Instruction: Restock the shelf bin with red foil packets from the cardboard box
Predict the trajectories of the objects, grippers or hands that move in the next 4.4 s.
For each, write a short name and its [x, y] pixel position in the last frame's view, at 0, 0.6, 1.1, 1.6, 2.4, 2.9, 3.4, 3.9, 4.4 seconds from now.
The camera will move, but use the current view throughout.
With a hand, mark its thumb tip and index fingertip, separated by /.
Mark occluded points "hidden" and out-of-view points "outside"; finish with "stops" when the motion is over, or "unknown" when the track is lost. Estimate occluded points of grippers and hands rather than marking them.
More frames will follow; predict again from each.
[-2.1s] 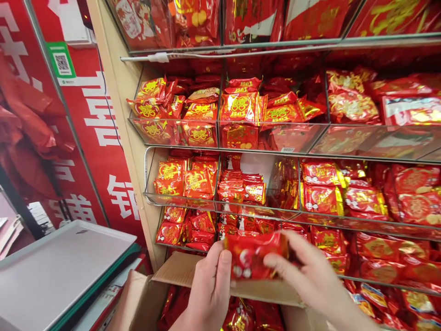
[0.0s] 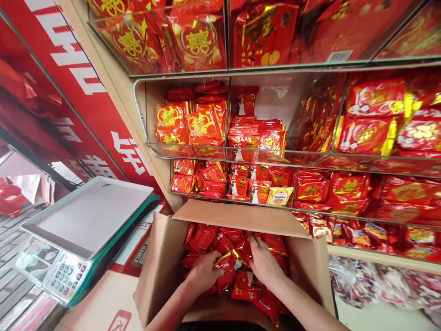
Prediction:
red foil packet: hidden hidden [256, 238] [251, 239] [271, 133] [262, 129] [264, 129] hidden hidden
left hand: [222, 272]/[222, 260] [228, 274]/[237, 247] [254, 240]/[254, 229] [244, 224]/[247, 224] unknown
right hand: [254, 259]/[249, 240] [252, 259]/[244, 259] [263, 238]/[258, 233] [261, 228]/[255, 231] [271, 136]/[270, 131] [259, 147]/[260, 132] [258, 145]/[267, 127] [290, 175]/[289, 170] [265, 251]/[252, 252]

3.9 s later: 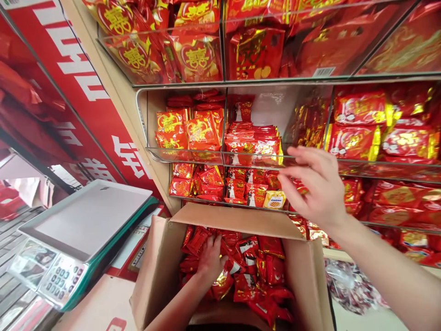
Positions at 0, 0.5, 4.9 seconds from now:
red and white foil packet: hidden [240, 251] [236, 116]
left hand: [225, 259]/[221, 235] [232, 257]/[237, 254] unknown
right hand: [282, 178]/[281, 173] [260, 252]/[248, 253] [238, 106]/[244, 108]

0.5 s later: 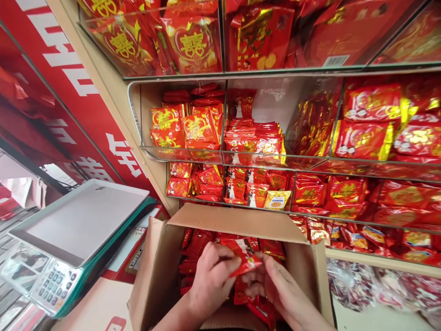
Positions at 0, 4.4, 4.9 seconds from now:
red and white foil packet: [241, 257] [236, 113] hidden
right hand: [262, 258]/[249, 258] [238, 102]/[245, 104] [243, 109]/[249, 104]

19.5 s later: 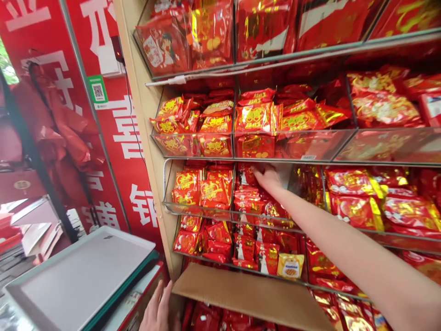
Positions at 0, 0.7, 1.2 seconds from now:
left hand: [173, 308]/[172, 282] [238, 330]/[246, 310] outside
right hand: [253, 164]/[258, 169] outside unknown

